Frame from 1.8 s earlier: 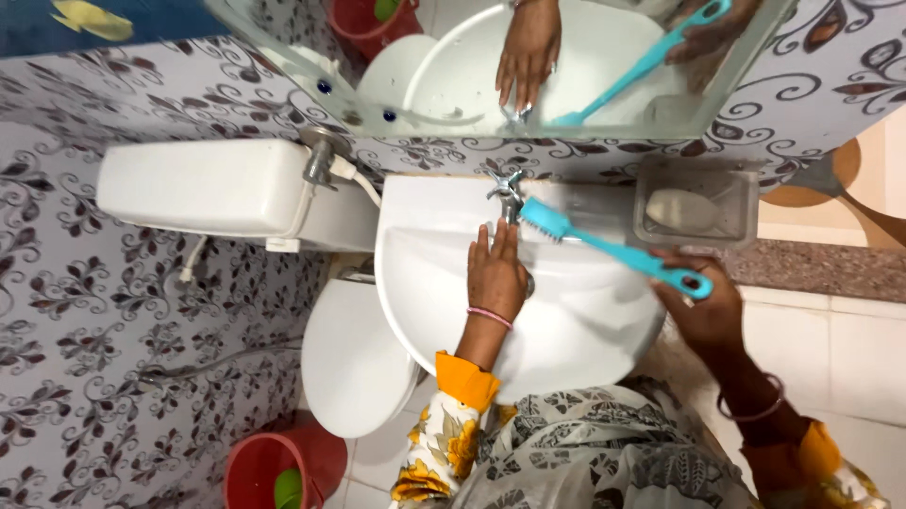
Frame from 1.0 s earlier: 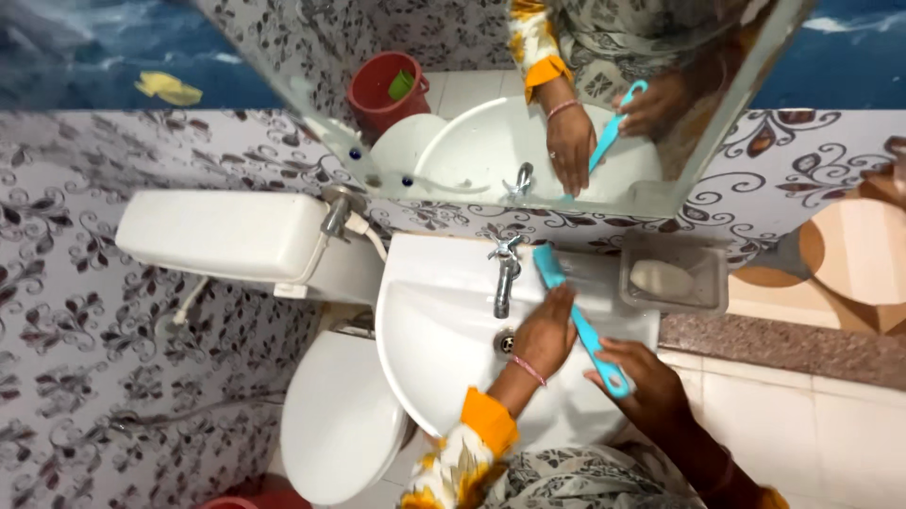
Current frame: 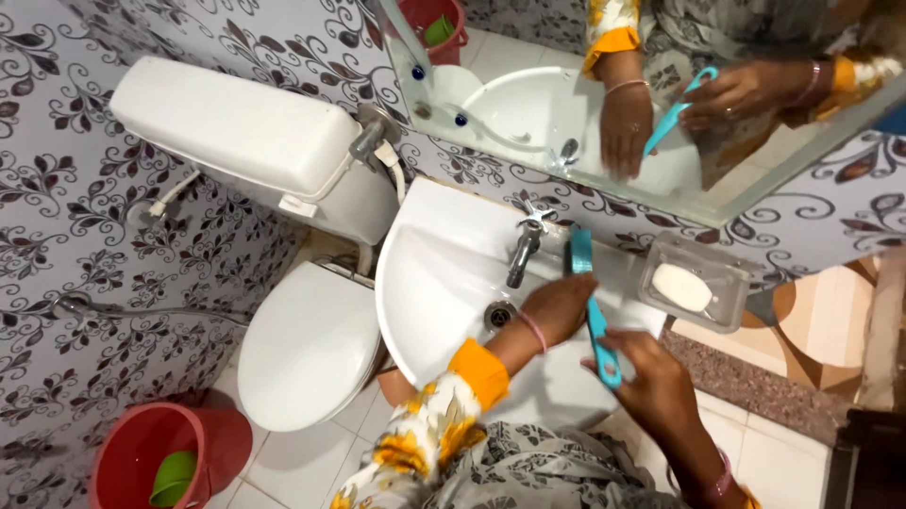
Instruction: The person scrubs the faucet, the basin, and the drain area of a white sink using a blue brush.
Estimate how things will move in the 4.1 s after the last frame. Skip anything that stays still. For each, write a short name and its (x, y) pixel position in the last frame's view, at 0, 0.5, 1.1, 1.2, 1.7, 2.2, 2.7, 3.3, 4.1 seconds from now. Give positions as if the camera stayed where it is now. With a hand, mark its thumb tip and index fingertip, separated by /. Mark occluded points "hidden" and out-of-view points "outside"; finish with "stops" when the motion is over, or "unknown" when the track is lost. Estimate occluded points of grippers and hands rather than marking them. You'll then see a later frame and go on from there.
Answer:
blue scrub brush: (593, 308) (583, 327) (567, 293) (572, 294) (575, 319) (628, 337) (679, 359) (627, 327) (599, 314)
left hand: (583, 309)/(593, 282) (571, 322)/(582, 296) (557, 289)/(566, 267) (559, 291)/(568, 271) (560, 314)/(570, 292) (617, 333)/(627, 304) (670, 342)/(695, 322) (622, 320)/(626, 294) (599, 307)/(604, 284)
right hand: (587, 366)/(605, 339) (579, 391)/(592, 361) (566, 347)/(580, 320) (571, 349)/(586, 320) (576, 381)/(589, 355) (620, 396)/(637, 375) (664, 400)/(681, 386) (622, 386)/(636, 362) (594, 370)/(604, 349)

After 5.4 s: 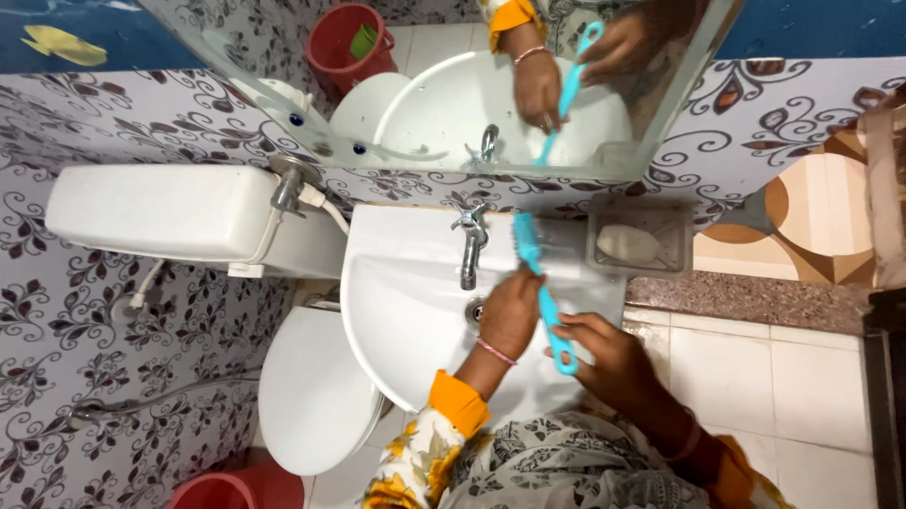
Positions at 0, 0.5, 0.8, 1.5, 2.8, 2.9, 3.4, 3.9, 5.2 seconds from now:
blue scrub brush: (545, 296) (616, 335) (507, 306) (618, 341) (486, 289) (482, 291) (618, 342) (492, 289) (574, 336)
left hand: (538, 292)/(541, 277) (606, 323)/(618, 305) (509, 306)/(507, 289) (605, 330)/(617, 312) (479, 291)/(484, 272) (478, 291)/(483, 273) (610, 331)/(617, 313) (487, 285)/(490, 271) (559, 335)/(564, 319)
right hand: (554, 357)/(555, 330) (618, 397)/(618, 360) (514, 367)/(517, 344) (613, 402)/(624, 368) (497, 351)/(498, 325) (490, 350)/(490, 324) (622, 394)/(629, 369) (503, 345)/(503, 318) (591, 398)/(592, 371)

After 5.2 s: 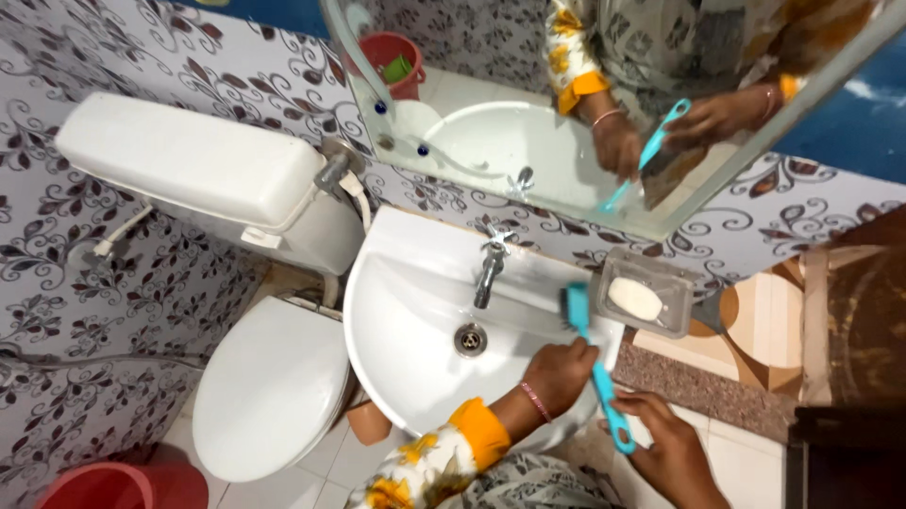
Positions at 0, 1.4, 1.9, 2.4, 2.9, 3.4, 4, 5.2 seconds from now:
blue scrub brush: (597, 369) (425, 374) (435, 296) (346, 251) (435, 276) (350, 250) (399, 254) (356, 256)
left hand: (578, 367)/(587, 353) (419, 376)/(424, 367) (435, 301)/(444, 292) (351, 257)/(356, 248) (436, 288)/(445, 274) (353, 260)/(359, 245) (402, 266)/(414, 250) (359, 266)/(368, 252)
right hand: (610, 430)/(616, 402) (429, 410)/(432, 384) (411, 344)/(426, 324) (328, 294)/(333, 271) (402, 317)/(424, 293) (331, 299)/(342, 272) (366, 298)/(381, 272) (334, 303)/(347, 271)

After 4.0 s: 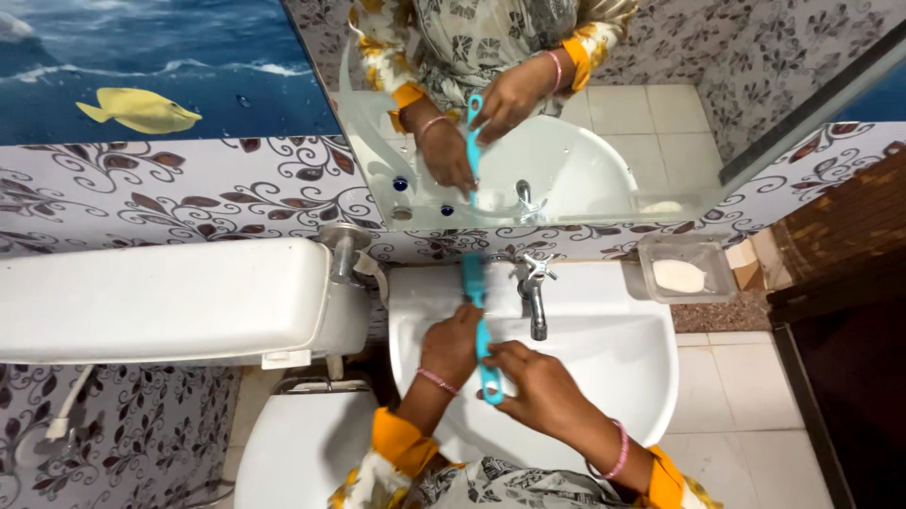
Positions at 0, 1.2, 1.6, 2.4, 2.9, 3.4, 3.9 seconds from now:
blue scrub brush: (481, 329) (439, 348) (542, 342) (470, 348) (499, 330) (488, 359) (508, 335)
left hand: (475, 335)/(483, 314) (433, 352)/(435, 332) (530, 341)/(533, 329) (456, 348)/(457, 330) (488, 331)/(496, 315) (473, 362)/(476, 347) (496, 337)/(505, 315)
right hand: (484, 396)/(486, 361) (459, 418)/(455, 376) (549, 408)/(559, 372) (494, 422)/(493, 383) (507, 397)/(508, 367) (520, 426)/(513, 395) (517, 401)/(518, 373)

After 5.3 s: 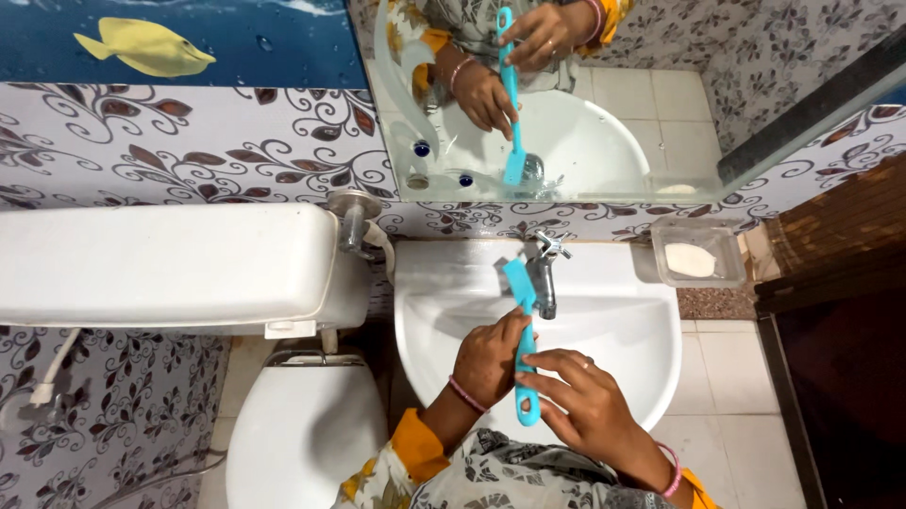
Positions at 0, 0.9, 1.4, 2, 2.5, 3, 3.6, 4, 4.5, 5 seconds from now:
blue scrub brush: (527, 341) (540, 329) (524, 321) (519, 315) (521, 314) (530, 316) (503, 335) (509, 356) (516, 348) (523, 352)
left hand: (530, 341)/(525, 319) (542, 333)/(536, 306) (518, 322)/(518, 295) (511, 319)/(515, 291) (512, 317)/(516, 293) (519, 318)/(525, 294) (496, 337)/(500, 309) (501, 354)/(507, 330) (503, 345)/(503, 317) (508, 355)/(511, 328)
right hand: (536, 397)/(522, 372) (554, 390)/(536, 368) (544, 371)/(528, 349) (547, 371)/(527, 350) (547, 369)/(530, 350) (554, 374)/(536, 354) (522, 410)/(510, 385) (526, 429)/(515, 404) (540, 425)/(531, 401) (557, 416)/(542, 396)

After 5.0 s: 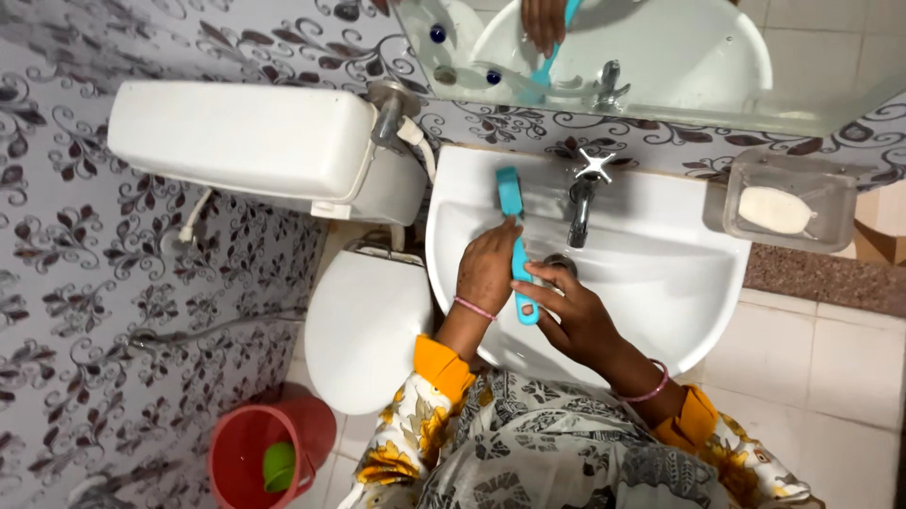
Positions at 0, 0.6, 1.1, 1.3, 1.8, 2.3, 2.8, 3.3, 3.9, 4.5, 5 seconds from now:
blue scrub brush: (518, 247) (521, 242) (479, 275) (467, 291) (466, 307) (478, 325) (523, 301) (515, 307) (527, 318) (531, 314) (592, 347)
left hand: (509, 252)/(517, 226) (518, 242)/(520, 222) (483, 281)/(479, 257) (476, 289)/(470, 268) (468, 308)/(468, 289) (469, 334)/(470, 307) (523, 308)/(516, 293) (516, 313)/(517, 297) (533, 322)/(527, 312) (531, 317)/(530, 307) (587, 354)/(576, 341)
right hand: (533, 312)/(518, 286) (540, 305)/(518, 285) (489, 344)/(471, 331) (478, 369)/(451, 350) (465, 402)/(439, 376) (508, 371)/(487, 354) (542, 341)/(522, 321) (526, 334)/(509, 322) (540, 346)/(523, 336) (548, 342)/(530, 330) (613, 361)/(593, 343)

